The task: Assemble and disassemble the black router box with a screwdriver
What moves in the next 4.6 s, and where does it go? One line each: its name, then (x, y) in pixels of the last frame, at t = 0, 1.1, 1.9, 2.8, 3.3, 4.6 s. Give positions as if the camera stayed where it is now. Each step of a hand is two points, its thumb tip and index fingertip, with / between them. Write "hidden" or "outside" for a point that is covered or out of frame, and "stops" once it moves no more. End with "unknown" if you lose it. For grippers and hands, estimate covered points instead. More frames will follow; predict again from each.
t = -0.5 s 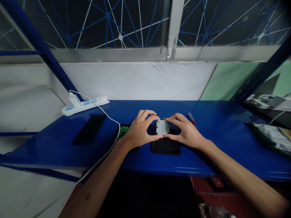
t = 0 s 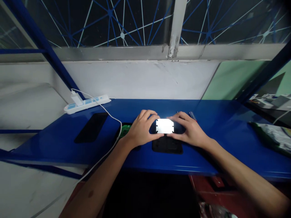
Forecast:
silver metal plate with yellow pad: (165, 126) (163, 128) (163, 128) (165, 129) (167, 136) (167, 139)
small screwdriver with clear and red handle: (193, 116) (193, 116) (193, 116) (193, 116) hidden (198, 105)
left hand: (162, 134)/(161, 120) (167, 136)/(165, 122) (169, 139)/(164, 121) (163, 137)/(163, 125) (165, 143)/(164, 133) (164, 154)/(164, 142)
right hand: (169, 134)/(167, 119) (165, 143)/(164, 119) (167, 140)/(166, 123) (171, 139)/(168, 122) (176, 119)/(175, 114) (196, 103)/(202, 95)

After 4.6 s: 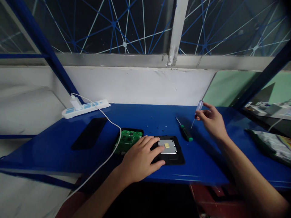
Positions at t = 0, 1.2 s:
small screwdriver with clear and red handle: (197, 113) (166, 113)
right hand: (195, 111)/(201, 102) (165, 116)/(167, 105)

